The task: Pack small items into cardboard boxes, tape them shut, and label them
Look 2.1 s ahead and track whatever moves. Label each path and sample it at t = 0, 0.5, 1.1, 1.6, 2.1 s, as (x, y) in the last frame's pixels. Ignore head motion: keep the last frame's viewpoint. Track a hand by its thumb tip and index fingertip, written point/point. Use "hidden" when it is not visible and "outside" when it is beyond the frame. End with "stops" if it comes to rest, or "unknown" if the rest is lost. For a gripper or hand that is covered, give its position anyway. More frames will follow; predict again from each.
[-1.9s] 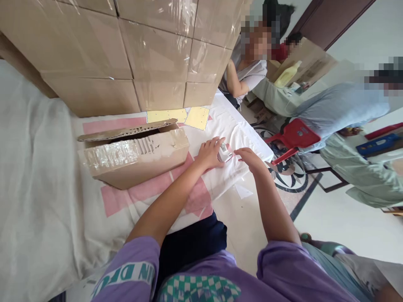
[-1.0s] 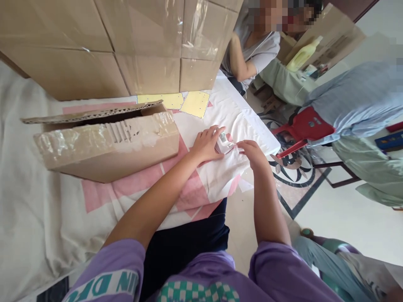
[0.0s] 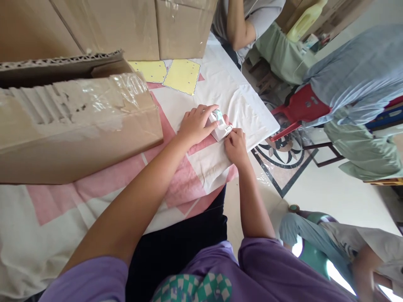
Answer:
cardboard box with torn corrugated patch: (76, 122) (76, 122) (76, 122) (83, 119) (86, 120)
strip of clear tape: hidden (230, 135) (135, 158) hidden outside
left hand: (215, 122)/(218, 108) (223, 115)/(222, 106) (120, 151)/(122, 167) unknown
right hand: (228, 138)/(229, 142) (232, 135)/(229, 141) (135, 166)/(138, 167) (99, 82)/(90, 69) (103, 74)/(131, 107)

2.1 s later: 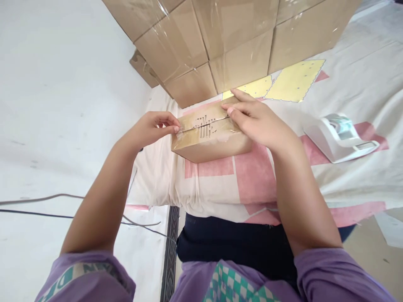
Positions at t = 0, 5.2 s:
cardboard box with torn corrugated patch: (211, 133) outside
right hand: (226, 110)/(235, 126) (158, 127)/(161, 120)

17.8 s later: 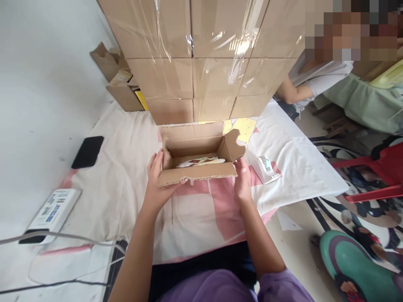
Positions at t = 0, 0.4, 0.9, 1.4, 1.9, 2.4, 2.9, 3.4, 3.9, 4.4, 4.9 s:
cardboard box with ragged flap: (198, 159) (196, 154) (196, 153) (214, 157) (201, 158) (183, 153) stops
left hand: (185, 180)/(166, 154) (171, 157)/(161, 143) (179, 151)/(176, 137) (213, 177)/(209, 149) (203, 171)/(199, 145) (245, 170)/(254, 156) (261, 183)/(269, 161) (259, 181)/(270, 160) (258, 179)/(268, 157) (258, 179)/(266, 153) (258, 181)/(267, 154)
right hand: (244, 164)/(231, 151) (241, 140)/(224, 138) (257, 159)/(256, 141) (276, 167)/(269, 163) (267, 164)/(264, 158) (270, 165)/(269, 168) (276, 161)/(268, 171) (301, 161)/(288, 160) (281, 148)/(280, 146) (272, 149)/(274, 149) (274, 162)/(275, 161)

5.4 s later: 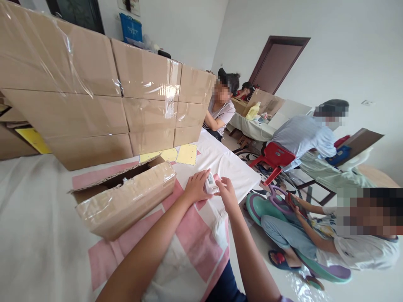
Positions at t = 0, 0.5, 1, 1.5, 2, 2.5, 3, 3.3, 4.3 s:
right hand: (216, 180)/(219, 178) (219, 186)/(220, 186) (216, 190)/(219, 191) (213, 189)/(223, 193) (218, 188)/(223, 193) (216, 190)/(216, 197) (213, 193)/(216, 199) (215, 198)/(216, 205) (186, 179)/(181, 176)

